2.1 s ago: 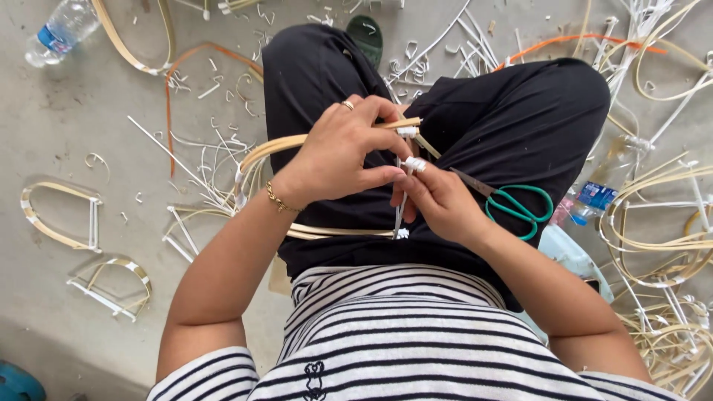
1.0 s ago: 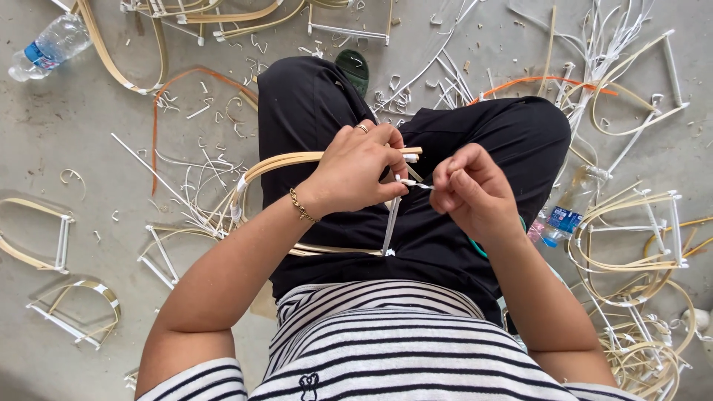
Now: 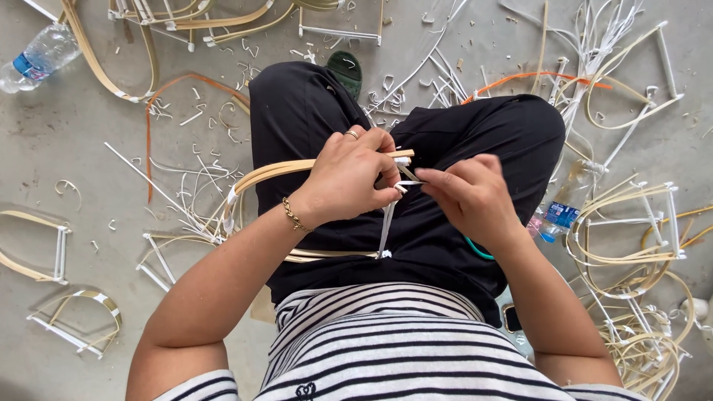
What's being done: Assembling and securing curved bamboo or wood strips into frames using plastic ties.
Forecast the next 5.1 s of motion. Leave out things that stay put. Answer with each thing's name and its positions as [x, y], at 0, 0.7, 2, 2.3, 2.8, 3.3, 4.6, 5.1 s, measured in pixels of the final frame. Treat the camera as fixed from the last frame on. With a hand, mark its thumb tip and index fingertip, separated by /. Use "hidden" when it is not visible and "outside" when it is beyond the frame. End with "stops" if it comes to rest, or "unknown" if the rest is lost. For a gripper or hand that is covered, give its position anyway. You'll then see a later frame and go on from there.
curved bamboo frame with white ties: [285, 167] [283, 168] [295, 161] [295, 161] [298, 164] [299, 165] [301, 160] [306, 165]
left hand: [396, 200]/[385, 192] [393, 199]/[381, 192] [398, 182]/[409, 183] [401, 179]/[408, 180] [403, 185]/[413, 180] [407, 180]/[406, 179] [398, 186]/[416, 186] [405, 186]/[414, 178]
right hand: [426, 185]/[425, 173] [402, 190]/[401, 182] [397, 205]/[394, 212] [394, 207]/[391, 214] [391, 205]/[388, 210] [392, 204]/[388, 209] [415, 209]/[414, 204] [410, 154]/[410, 166]

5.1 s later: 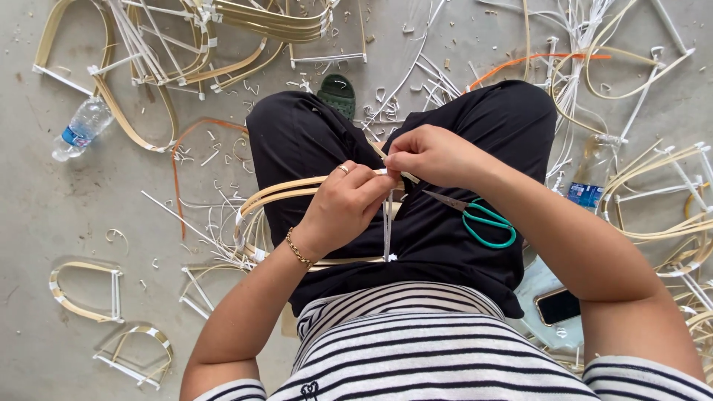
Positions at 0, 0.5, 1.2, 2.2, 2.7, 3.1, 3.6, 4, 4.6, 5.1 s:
left hand: [386, 191]/[391, 182] [382, 193]/[390, 182] [388, 202]/[394, 196] [383, 181]/[386, 176] [381, 182]/[379, 172] [373, 175]/[380, 165] [384, 174]/[387, 166] [377, 176]/[384, 166] [378, 173]/[385, 164] [374, 172]/[374, 167]
right hand: [389, 162]/[394, 172] [425, 136]/[415, 123] [382, 152]/[374, 154] [410, 186]/[410, 186] [403, 163]/[403, 154] [403, 170]/[405, 155] [397, 174]/[395, 167] [397, 184]/[387, 176] [407, 223]/[404, 214] [403, 217]/[397, 208]

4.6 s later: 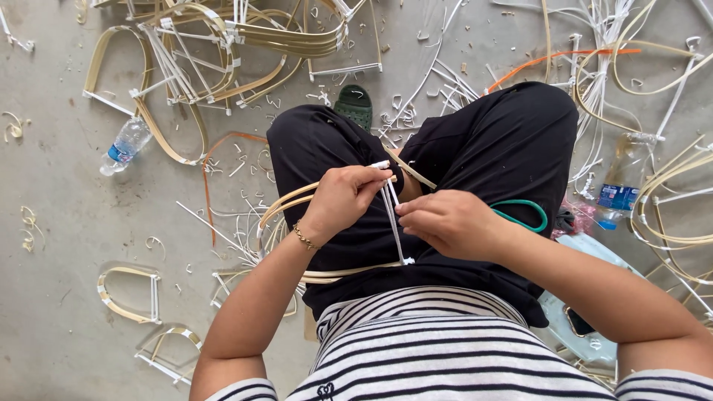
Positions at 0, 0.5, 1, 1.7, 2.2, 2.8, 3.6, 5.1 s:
curved bamboo frame with white ties: [295, 197] [293, 198] [296, 201] [298, 212] [286, 212] [288, 205] [291, 204] [345, 267]
green-handled scissors: [513, 212] [513, 212] [513, 212] [513, 212] [513, 212] [513, 212] [513, 212] [498, 220]
left hand: [382, 183]/[388, 173] [378, 182]/[377, 177] [388, 199]/[380, 193] [393, 216]/[386, 211] [378, 204]/[378, 200] [387, 200]/[375, 193] [377, 188]/[379, 173] [344, 171]/[350, 159]
right hand: [411, 231]/[407, 223] [407, 225]/[401, 217] [412, 210]/[402, 202] [410, 188]/[405, 194] [403, 207]/[406, 202] [397, 199]/[394, 187] [399, 191]/[385, 181] [500, 231]/[500, 202]

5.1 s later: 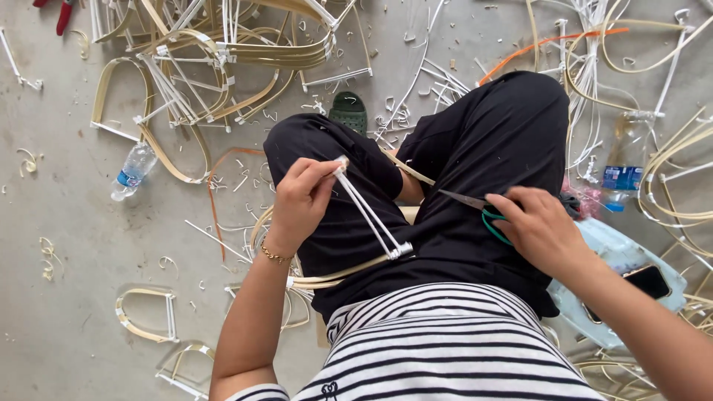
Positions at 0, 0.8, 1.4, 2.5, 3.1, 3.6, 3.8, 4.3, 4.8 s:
curved bamboo frame with white ties: [340, 267] [334, 277] [338, 282] [298, 273] [322, 276] [327, 277] stops
green-handled scissors: [490, 211] [398, 218] [478, 202] [511, 218] stops
left hand: [332, 173]/[337, 161] [335, 186]/[333, 181] [320, 183]/[310, 162] [260, 208]/[285, 172] [360, 225]/[360, 206] [362, 228]/[359, 217] [369, 226]/[370, 215] [368, 231]/[364, 198] [362, 219]/[375, 208]
right hand: [495, 221]/[491, 192] [386, 195]/[376, 235] [471, 219]/[477, 183] [325, 224]/[351, 234] [369, 234]/[366, 238] [409, 186]/[408, 183] [419, 156]/[414, 165] [381, 226]/[386, 228] [385, 226]/[388, 233]

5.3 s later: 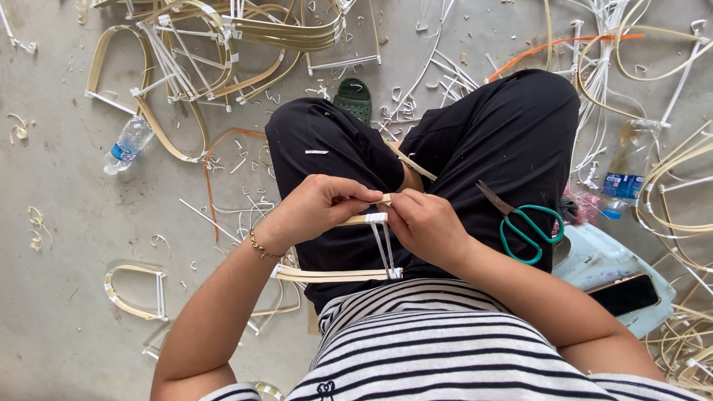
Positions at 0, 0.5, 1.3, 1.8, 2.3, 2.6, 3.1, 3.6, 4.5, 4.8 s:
left hand: [367, 206]/[378, 197] [367, 209]/[376, 197] [367, 213]/[376, 201] [364, 208]/[375, 196] [367, 210]/[377, 199] [360, 184]/[370, 177] [368, 188]/[375, 181] [385, 213]/[392, 205] [387, 227]/[393, 216] [369, 222]/[368, 214]
right hand: [384, 212]/[387, 206] [378, 223]/[386, 218] [381, 227]/[385, 222] [378, 226]/[382, 220] [378, 228]/[381, 219] [392, 211]/[392, 198] [394, 204]/[397, 195] [390, 200]/[391, 209] [384, 198]/[389, 208] [361, 218]/[359, 224]

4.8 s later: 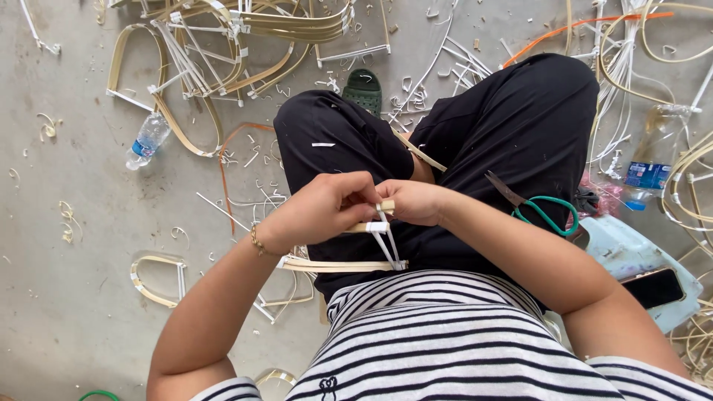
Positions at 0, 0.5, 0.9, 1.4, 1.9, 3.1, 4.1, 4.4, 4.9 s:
left hand: [374, 214]/[373, 206] [363, 181]/[363, 177] [360, 180]/[361, 178] [362, 177]/[364, 174] [372, 185]/[369, 174] [366, 186]/[376, 178] [374, 188]/[381, 175] [377, 188]/[366, 186] [385, 194]/[373, 186]
right hand: [368, 210]/[366, 217] [370, 199]/[370, 187] [363, 190]/[368, 183] [389, 165]/[392, 179] [368, 155]/[380, 157] [409, 211]/[386, 196] [408, 215]/[394, 201] [402, 203]/[382, 183] [404, 174]/[413, 181]

